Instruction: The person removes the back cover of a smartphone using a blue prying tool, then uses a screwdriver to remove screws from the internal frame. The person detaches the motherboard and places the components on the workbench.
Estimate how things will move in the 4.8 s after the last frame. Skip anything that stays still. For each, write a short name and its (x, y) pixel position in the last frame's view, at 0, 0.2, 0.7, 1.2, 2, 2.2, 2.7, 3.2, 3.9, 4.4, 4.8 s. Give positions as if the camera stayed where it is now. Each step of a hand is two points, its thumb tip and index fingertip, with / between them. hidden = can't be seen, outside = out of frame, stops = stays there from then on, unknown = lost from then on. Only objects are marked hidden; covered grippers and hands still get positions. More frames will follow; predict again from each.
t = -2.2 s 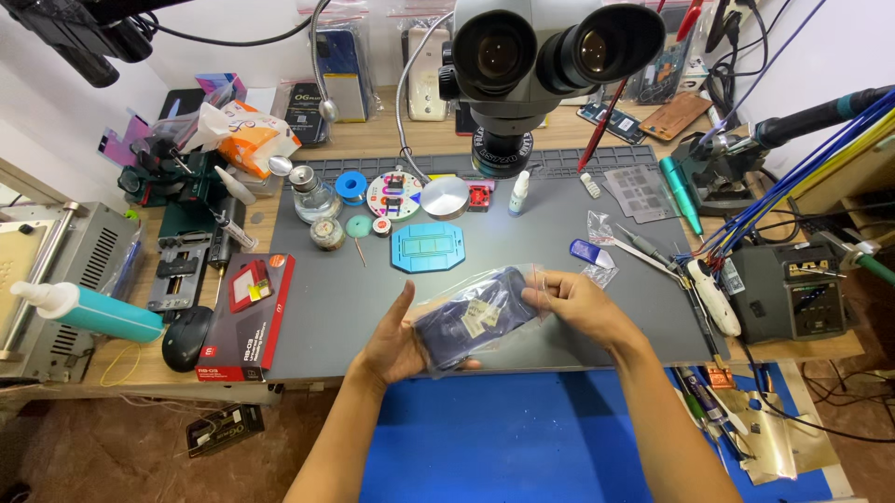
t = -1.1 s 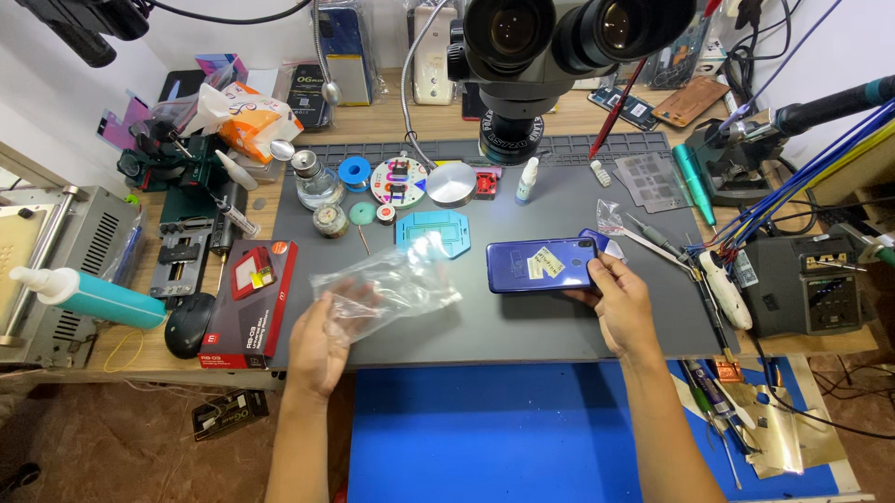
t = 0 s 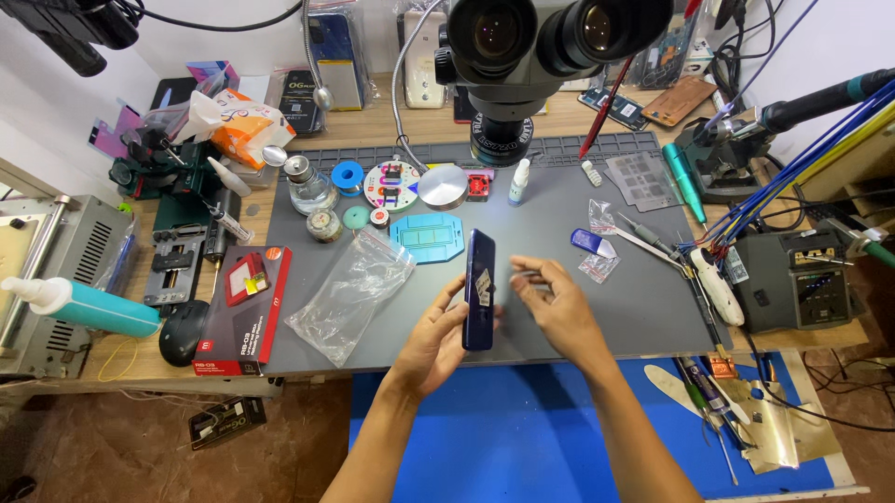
smartphone: (480, 291) (471, 286) (471, 276) (478, 290) (484, 290) (482, 290) (484, 295) (484, 307) (496, 291) (474, 299) (460, 292)
left hand: (468, 309)/(473, 275) (478, 306)/(461, 264) (488, 301)/(470, 264) (503, 323)/(461, 262) (491, 338)/(461, 264) (490, 337)/(462, 264) (460, 336)/(473, 266) (458, 344)/(481, 275) (478, 323)/(422, 254) (465, 261)/(447, 245) (456, 258)/(433, 241)
right hand: (512, 278)/(512, 260) (489, 320)/(488, 292) (491, 321)/(483, 295) (517, 265)/(502, 253) (524, 272)/(510, 259) (524, 271)/(509, 260) (525, 283)/(512, 274) (520, 285)/(510, 266) (554, 303)/(547, 280) (524, 335)/(520, 315) (501, 335)/(493, 317)

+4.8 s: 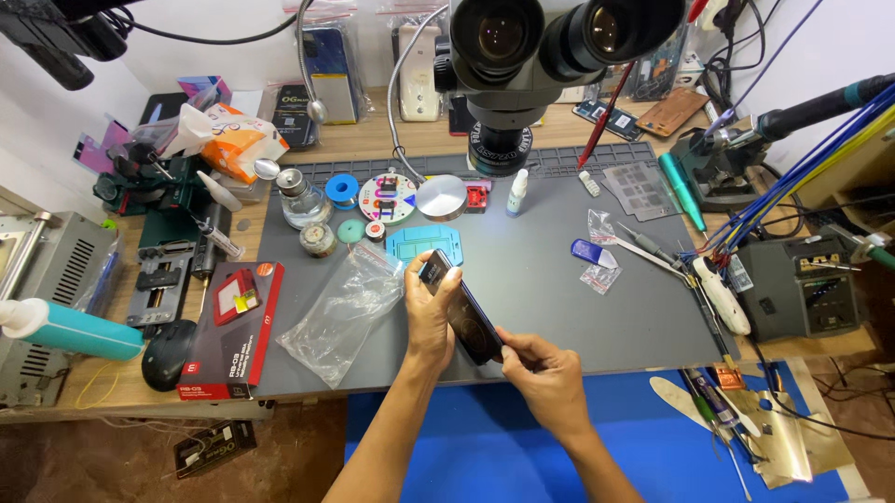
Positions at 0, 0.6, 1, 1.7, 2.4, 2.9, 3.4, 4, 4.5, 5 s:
smartphone: (461, 307) (458, 311) (471, 322) (484, 316) stops
blue prying tool: (592, 253) (592, 253) (595, 248) (552, 301) (569, 295) (563, 297) (543, 295) (519, 302) (557, 284) (573, 277)
left hand: (456, 272)/(432, 255) (451, 274)/(431, 260) (485, 303)/(442, 260) (514, 335)/(488, 274) (498, 331)/(530, 287) (495, 326)/(490, 281) (439, 289)/(448, 285) stops
right hand: (505, 352)/(496, 333) (599, 263)/(601, 248) (598, 259)/(608, 244) (530, 301)/(530, 288) (552, 298)/(549, 287) (545, 299)/(542, 287) (523, 303)/(519, 289) (503, 305)/(495, 294) (539, 294)/(546, 267) (546, 304)/(531, 295)

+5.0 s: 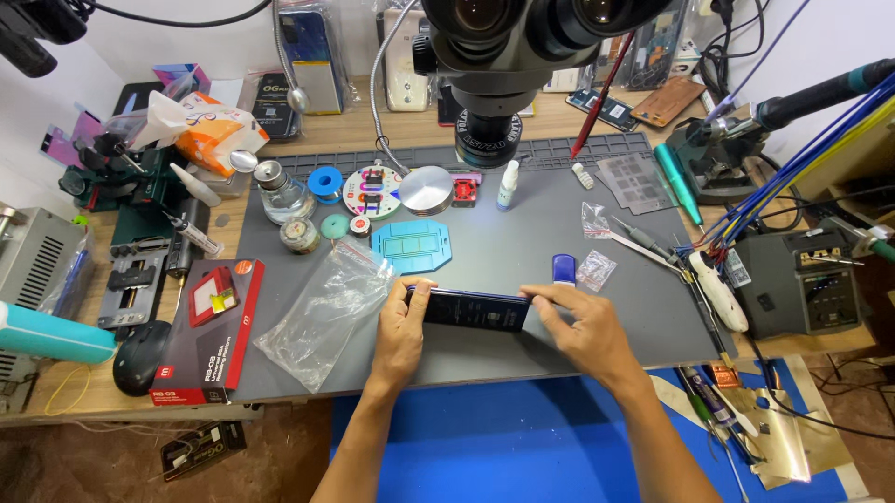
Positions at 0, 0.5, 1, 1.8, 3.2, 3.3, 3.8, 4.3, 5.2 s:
smartphone: (468, 309) (468, 310) (470, 314) (475, 315) (452, 310) (457, 311) (459, 312) (460, 314) (450, 310)
blue prying tool: (564, 271) (564, 271) (564, 271) (564, 271) (564, 271) (564, 271) (563, 271) (571, 275) (491, 292)
left hand: (423, 285)/(438, 287) (423, 283)/(437, 288) (429, 282)/(432, 276) (493, 341)/(467, 310) (411, 286)/(424, 289) stops
right hand: (535, 301)/(519, 293) (535, 306)/(519, 296) (526, 298)/(512, 291) (506, 298)/(504, 263) (512, 313)/(491, 304) (513, 310)/(495, 302) (549, 284)/(569, 257) (546, 273)/(544, 266) (467, 301)/(467, 296)

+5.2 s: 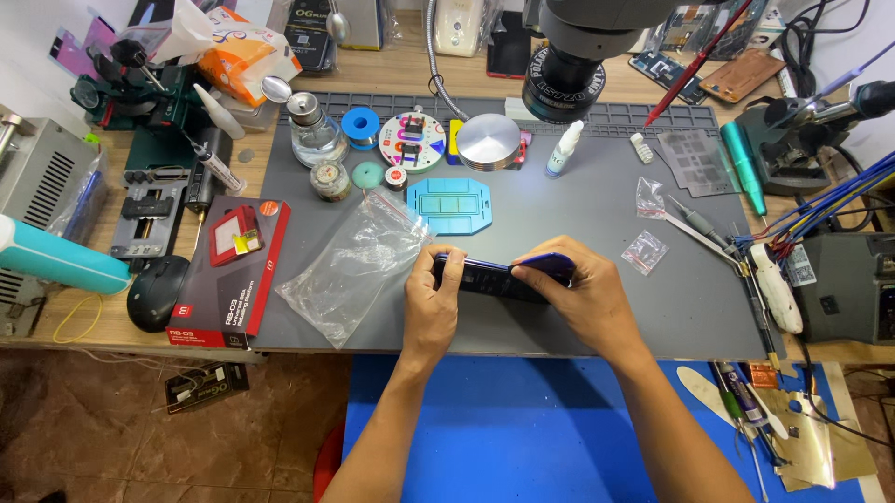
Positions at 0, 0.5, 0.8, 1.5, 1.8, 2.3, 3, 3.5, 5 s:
smartphone: (492, 278) (489, 278) (486, 278) (498, 284) (498, 282) (502, 282) (532, 286) (537, 288) (527, 299)
blue prying tool: (545, 264) (529, 293) (516, 301) (583, 283) (590, 298) (589, 300) (668, 311) (624, 330) (597, 351)
left hand: (457, 253)/(466, 260) (455, 253)/(465, 262) (457, 255)/(465, 265) (457, 257)/(465, 271) (457, 260)/(465, 274) (462, 258)/(462, 237) (546, 285)/(497, 234) (569, 304)/(517, 234) (573, 317)/(537, 304)
right hand: (516, 270)/(516, 266) (526, 292)/(518, 279) (522, 295)/(509, 279) (556, 281)/(547, 278) (567, 293)/(556, 288) (560, 301)/(553, 291) (631, 306)/(617, 301) (590, 320)/(587, 304) (575, 329)/(576, 310)

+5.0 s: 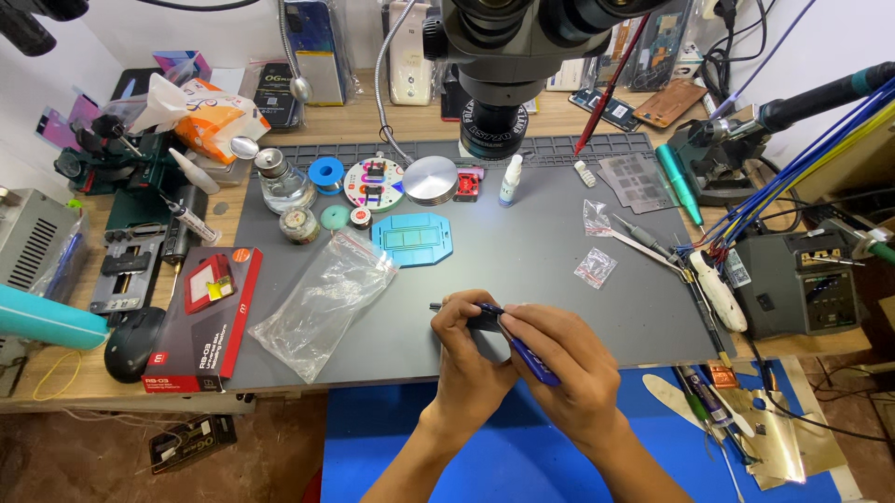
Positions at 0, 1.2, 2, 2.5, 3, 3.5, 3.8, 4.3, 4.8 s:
smartphone: (473, 316) (453, 283) (458, 278) (449, 278) (432, 275) (432, 279) (430, 281) (417, 283) (410, 304)
blue phone back cover: hidden hidden (462, 272) (452, 270) (438, 265) (441, 273) (439, 275) (430, 267) (445, 272)
blue prying tool: (530, 356) (562, 279) stops
left hand: (519, 330)/(478, 319) (485, 311)/(428, 247) (472, 299)/(446, 228) (461, 281)/(423, 229) (446, 262)/(398, 232) (437, 260)/(388, 238) (431, 262)/(383, 243) (412, 270)/(373, 243) (388, 309)/(361, 260)
right hand: (511, 338)/(508, 320) (518, 297)/(531, 240) (462, 308)/(457, 234) (462, 297)/(457, 246) (475, 306)/(462, 300) (478, 309)/(465, 302) (480, 311)/(465, 296) (480, 312)/(461, 294) (492, 314)/(478, 299)

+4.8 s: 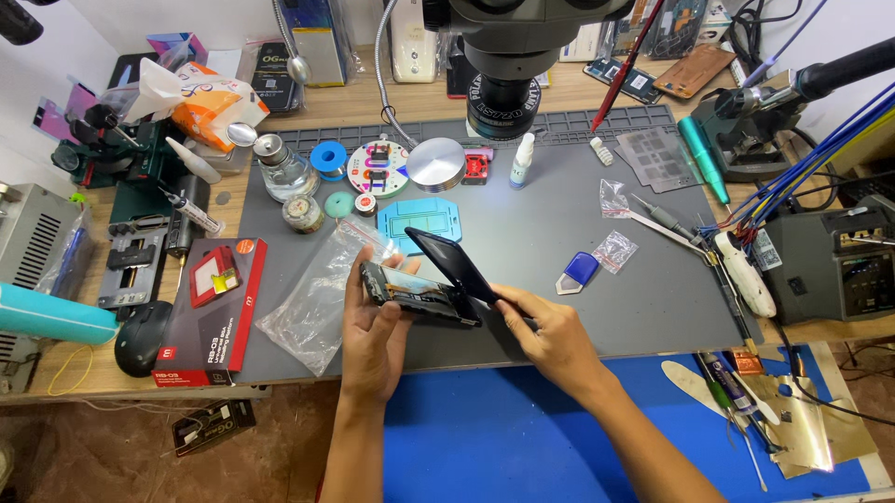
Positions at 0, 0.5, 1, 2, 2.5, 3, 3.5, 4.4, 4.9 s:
smartphone: (418, 296) (416, 303) (419, 308) (416, 318) (407, 311) (467, 327) (480, 354) (491, 314) (453, 304)
blue phone back cover: (453, 267) (439, 280) (450, 278) (496, 264) (481, 255) stops
left hand: (395, 303)/(367, 250) (368, 318)/(374, 263) (357, 312)/(386, 259) (343, 315)/(391, 264) (336, 333)/(370, 266) (369, 328)/(442, 301) (483, 351)/(500, 323) (500, 312)/(509, 285) (459, 305)/(468, 271)
right hand: (504, 305)/(490, 289) (498, 310)/(486, 299) (506, 312)/(495, 301) (550, 264)/(536, 262) (484, 342)/(465, 311) (521, 273)/(502, 258) (521, 255)/(498, 290) (487, 210)/(496, 251) (540, 238)/(539, 236)

